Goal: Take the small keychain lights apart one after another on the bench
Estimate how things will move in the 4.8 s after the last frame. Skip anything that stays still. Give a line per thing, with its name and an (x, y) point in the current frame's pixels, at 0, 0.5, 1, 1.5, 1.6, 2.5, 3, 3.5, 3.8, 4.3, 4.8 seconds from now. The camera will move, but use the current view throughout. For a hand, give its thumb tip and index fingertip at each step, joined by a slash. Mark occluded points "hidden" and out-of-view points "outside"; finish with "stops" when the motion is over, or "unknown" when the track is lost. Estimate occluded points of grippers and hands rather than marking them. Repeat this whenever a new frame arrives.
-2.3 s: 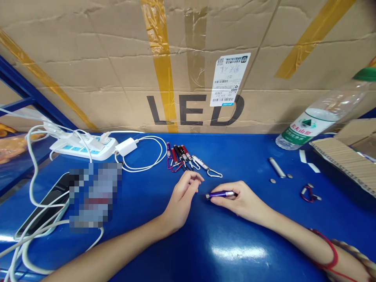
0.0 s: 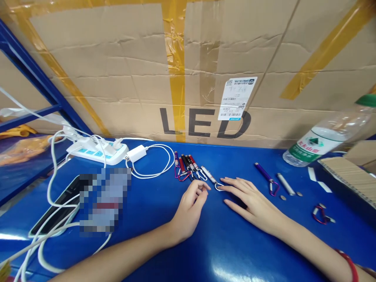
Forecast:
silver keychain light: (209, 175) (223, 190) (227, 196) (233, 200) (234, 201) (226, 199) (225, 202) (222, 205) (224, 205) (229, 201) (230, 202)
left hand: (206, 190)/(208, 192) (206, 190)/(209, 192) (205, 191)/(209, 193) (206, 192)/(209, 194) (208, 193)/(210, 195) (214, 200)/(216, 196) (216, 202)/(218, 199) (217, 202)/(219, 200) (217, 202)/(220, 200) (212, 198)/(215, 193) (204, 191)/(209, 198)
right hand: (226, 200)/(218, 190) (226, 196)/(228, 191) (231, 198)/(225, 197) (229, 198)/(220, 196) (229, 199)/(219, 195) (227, 200)/(219, 198) (226, 204)/(221, 202) (218, 207)/(212, 204) (219, 206)/(213, 210) (221, 202)/(216, 201) (221, 204)/(217, 204)

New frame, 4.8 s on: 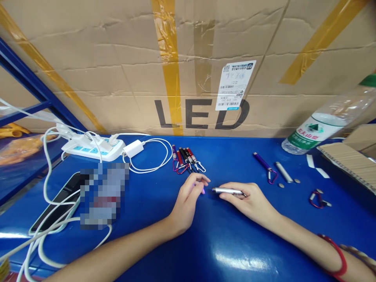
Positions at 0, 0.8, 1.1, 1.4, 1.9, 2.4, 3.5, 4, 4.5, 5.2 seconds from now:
left hand: (202, 182)/(207, 189) (201, 180)/(206, 188) (201, 180)/(209, 182) (199, 178)/(209, 179) (200, 179)/(210, 181) (201, 179)/(210, 184) stops
right hand: (219, 193)/(215, 194) (216, 200)/(215, 200) (218, 198)/(217, 197) (218, 198)/(217, 196) (218, 198)/(216, 196) (219, 197)/(216, 195) (219, 196)/(217, 197) (218, 200)/(218, 201) (218, 200)/(218, 200) (219, 198)/(216, 196)

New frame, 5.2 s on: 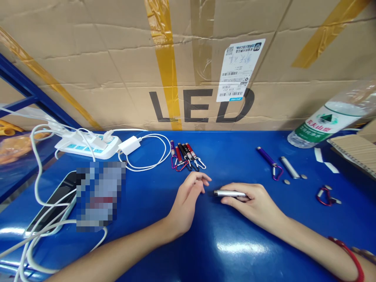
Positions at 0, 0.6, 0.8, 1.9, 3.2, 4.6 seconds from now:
silver keychain light: (230, 193) (229, 194) (229, 193) (230, 195) (245, 162) (263, 155)
left hand: (201, 179)/(210, 183) (201, 179)/(209, 184) (200, 179)/(209, 185) (201, 179)/(210, 183) (201, 182)/(210, 184) (223, 223)/(227, 222)
right hand: (220, 198)/(217, 195) (220, 197)/(217, 195) (219, 197)/(217, 195) (219, 201)/(218, 198) (252, 168)/(249, 168) (221, 202)/(197, 177)

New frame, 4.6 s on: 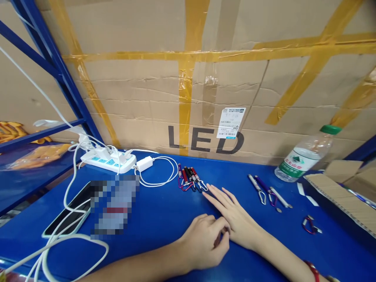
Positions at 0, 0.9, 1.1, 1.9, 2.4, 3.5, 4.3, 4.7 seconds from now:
red keychain light: (195, 175) (215, 202) (214, 207) (215, 210) (220, 215) (228, 211) stops
left hand: (223, 235)/(227, 235) (223, 237)/(228, 239) (223, 237)/(228, 238) (223, 237)/(225, 239) (223, 236)/(225, 238) (212, 200)/(212, 202) (213, 198)/(214, 199) (210, 197)/(213, 198)
right hand: (221, 220)/(202, 195) (220, 210)/(219, 199) (221, 212)/(217, 208) (222, 214)/(214, 206) (223, 216)/(215, 214) (228, 211)/(221, 206) (229, 214)/(220, 206) (227, 214)/(218, 207)

